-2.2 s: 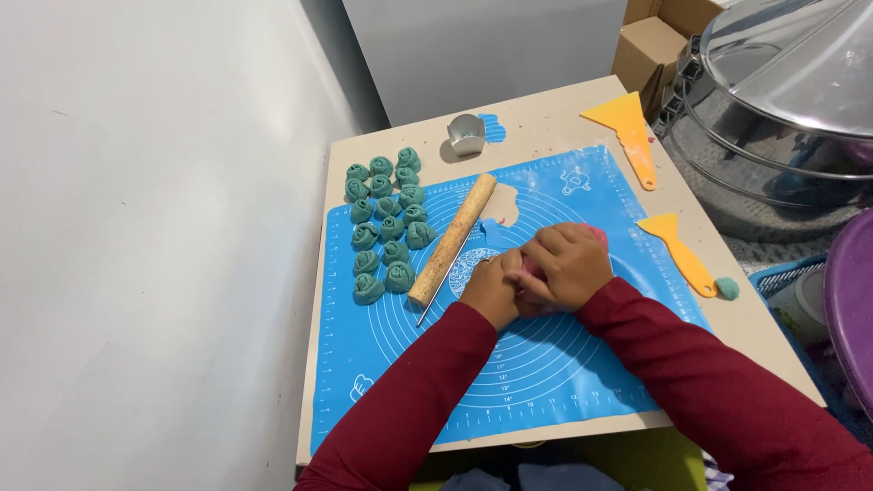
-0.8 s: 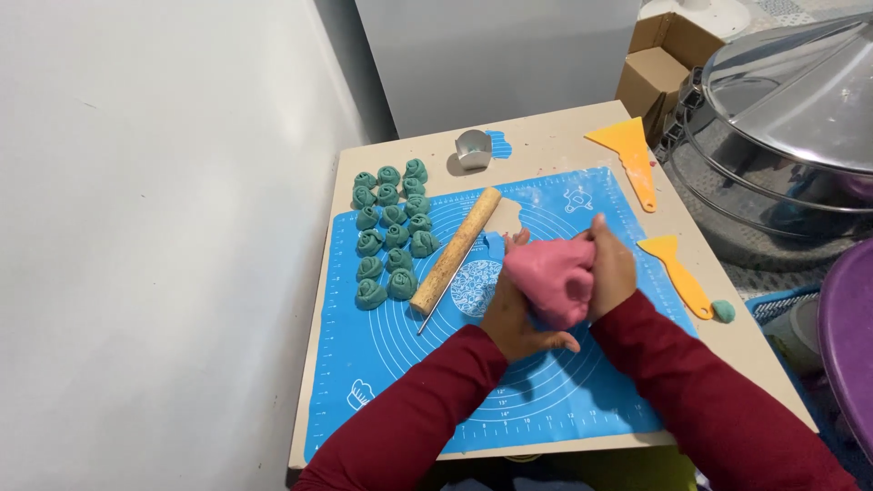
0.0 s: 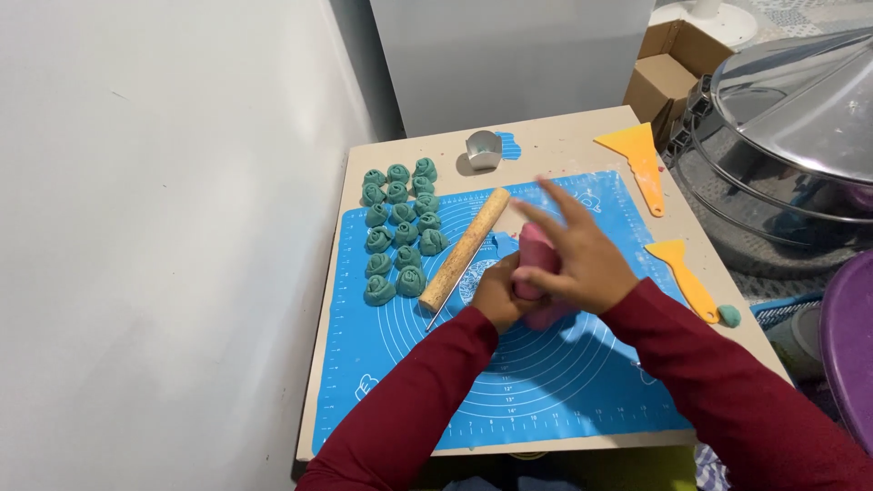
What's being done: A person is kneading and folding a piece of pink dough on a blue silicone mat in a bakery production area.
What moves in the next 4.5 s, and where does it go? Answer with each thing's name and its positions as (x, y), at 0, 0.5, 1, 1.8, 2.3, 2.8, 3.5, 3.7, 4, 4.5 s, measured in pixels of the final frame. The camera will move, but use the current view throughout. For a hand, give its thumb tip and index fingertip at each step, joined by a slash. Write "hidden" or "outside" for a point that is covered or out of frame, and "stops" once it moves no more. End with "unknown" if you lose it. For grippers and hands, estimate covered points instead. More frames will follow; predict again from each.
large lump of pink dough: (540, 276) (538, 290) (571, 302) (551, 310) (554, 313) (562, 308) (560, 308) stops
left hand: (560, 301)/(540, 264) (559, 341)/(527, 249) (559, 294)/(566, 256) (546, 260)/(532, 287) (565, 282)/(530, 251) (569, 292)/(551, 281) (515, 275)/(519, 255) (530, 274)/(529, 275) (530, 274)/(523, 284) (524, 262)/(515, 295)
right hand: (509, 278)/(513, 203) (523, 269)/(521, 249) (643, 210)/(584, 194) (553, 264)/(564, 287) (558, 258)/(565, 254) (565, 277)/(557, 268) (606, 263)/(588, 252) (581, 267)/(567, 264) (583, 258)/(580, 287) (597, 255)/(598, 291)

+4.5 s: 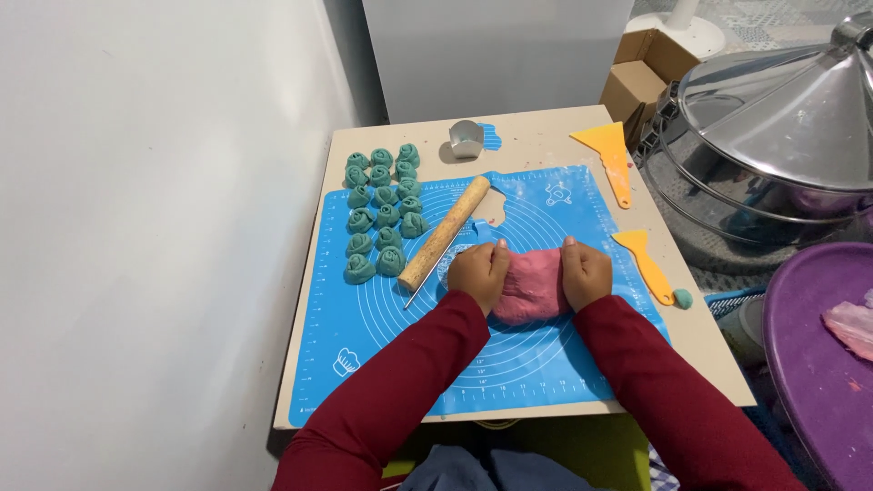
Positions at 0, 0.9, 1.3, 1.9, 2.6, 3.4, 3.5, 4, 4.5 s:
large lump of pink dough: (529, 285) (525, 287) (524, 289) (515, 293) (514, 281) (525, 257) (520, 258) (527, 267) (522, 295)
left hand: (503, 242)/(493, 274) (501, 250)/(493, 269) (492, 258)/(490, 271) (477, 250)/(498, 264) (464, 242)/(487, 241) (547, 334)/(491, 224) (545, 326)/(493, 228) (539, 316)/(510, 244) (542, 329)/(515, 245)
right hand: (570, 240)/(569, 274) (566, 241)/(561, 271) (568, 243)/(550, 260) (501, 339)/(489, 253) (512, 304)/(516, 251) (548, 256)/(552, 234) (545, 259)/(547, 234) (579, 236)/(566, 185) (493, 242)/(486, 244)

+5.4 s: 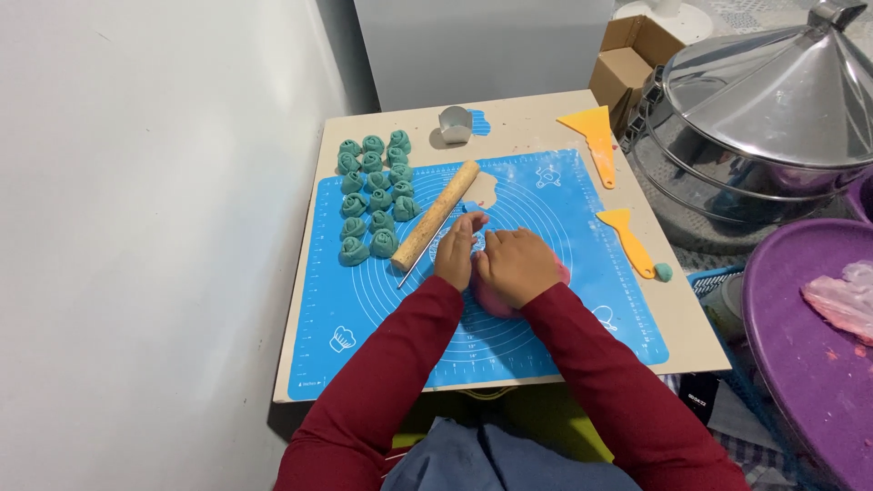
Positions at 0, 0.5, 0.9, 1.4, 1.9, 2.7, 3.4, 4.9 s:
left hand: (463, 221)/(484, 215) (476, 235)/(494, 215) (532, 266)/(509, 230) (521, 253)/(506, 253) (509, 241)/(497, 263) (458, 230)/(481, 214) (510, 253)/(510, 237) (562, 310)/(532, 236)
right hand: (478, 251)/(488, 239) (504, 230)/(507, 197) (516, 239)/(510, 232) (521, 238)/(513, 247) (535, 234)/(540, 266) (466, 291)/(493, 234) (534, 248)/(515, 245) (567, 231)/(540, 237)

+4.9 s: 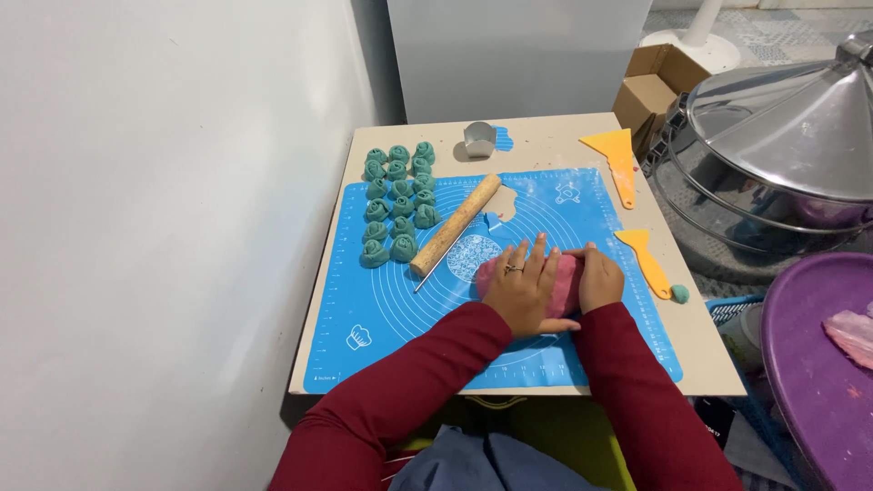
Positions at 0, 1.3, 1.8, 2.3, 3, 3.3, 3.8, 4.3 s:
large lump of pink dough: (535, 285) (529, 294) (530, 296) (526, 291) (540, 285) (559, 262) (589, 236) (526, 263)
left hand: (582, 324)/(556, 249) (534, 260)/(522, 270) (521, 251)/(510, 275) (472, 232)/(488, 226) (472, 230)/(492, 234) (491, 239)/(504, 248) (492, 237)/(509, 247) (517, 277)/(495, 209)
right hand: (590, 247)/(563, 252) (538, 260)/(539, 262) (551, 260)/(565, 278) (554, 252)/(578, 226) (501, 300)/(510, 256) (536, 262)/(565, 223) (596, 241)/(639, 209) (530, 261)/(552, 230)

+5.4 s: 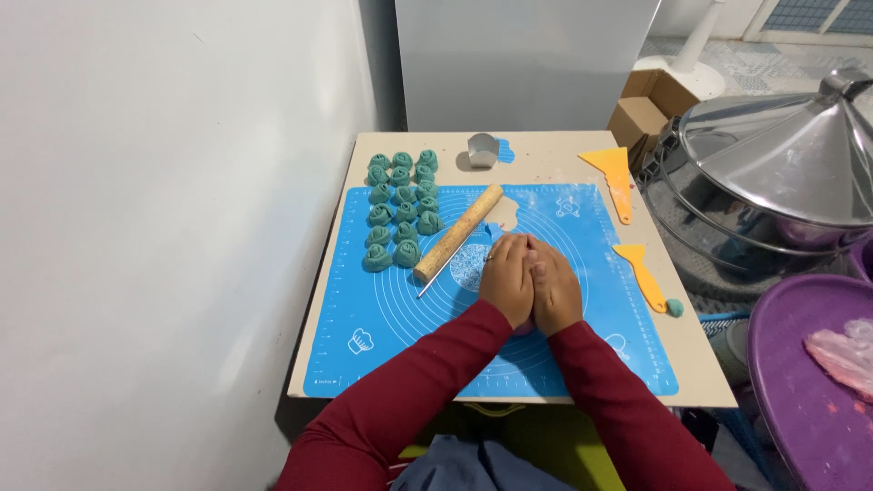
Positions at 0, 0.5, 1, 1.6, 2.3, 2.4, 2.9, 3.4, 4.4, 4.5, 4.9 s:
left hand: (534, 253)/(530, 240) (531, 264)/(527, 262) (528, 262)/(514, 284) (517, 257)/(526, 266) (567, 283)/(540, 276) (563, 281)/(538, 279) (551, 270)/(542, 270) (569, 291)/(537, 269) (524, 262)/(530, 254) (525, 260)/(530, 263) (545, 271)/(526, 287)
right hand: (537, 263)/(527, 235) (540, 268)/(526, 255) (551, 256)/(526, 266) (555, 261)/(536, 273) (588, 263)/(552, 265) (589, 260)/(554, 264) (563, 263)/(540, 269) (566, 255)/(540, 267) (593, 263)/(567, 265) (561, 264)/(546, 266) (566, 258)/(557, 287)

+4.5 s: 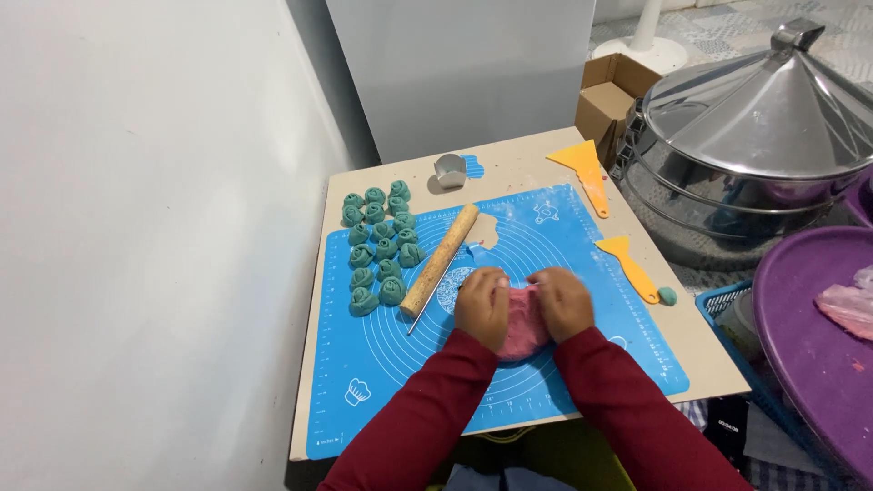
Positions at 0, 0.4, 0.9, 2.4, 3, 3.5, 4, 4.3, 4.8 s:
small piece of pink dough: hidden hidden hidden hidden (590, 284) (617, 282) (693, 276) (614, 245) (560, 219)
left hand: (502, 281)/(508, 281) (525, 286)/(511, 304) (521, 284)/(510, 302) (539, 283)/(527, 298) (539, 285)/(526, 299) (538, 287)/(525, 300) (537, 284)/(527, 302) (544, 290)/(529, 287) (437, 256)/(440, 253)
right hand: (540, 277)/(527, 280) (545, 269)/(543, 299) (528, 277)/(542, 295) (547, 266)/(549, 295) (606, 258)/(591, 276) (634, 259)/(619, 272) (735, 239)/(702, 265) (619, 234)/(614, 232) (555, 214)/(557, 201)

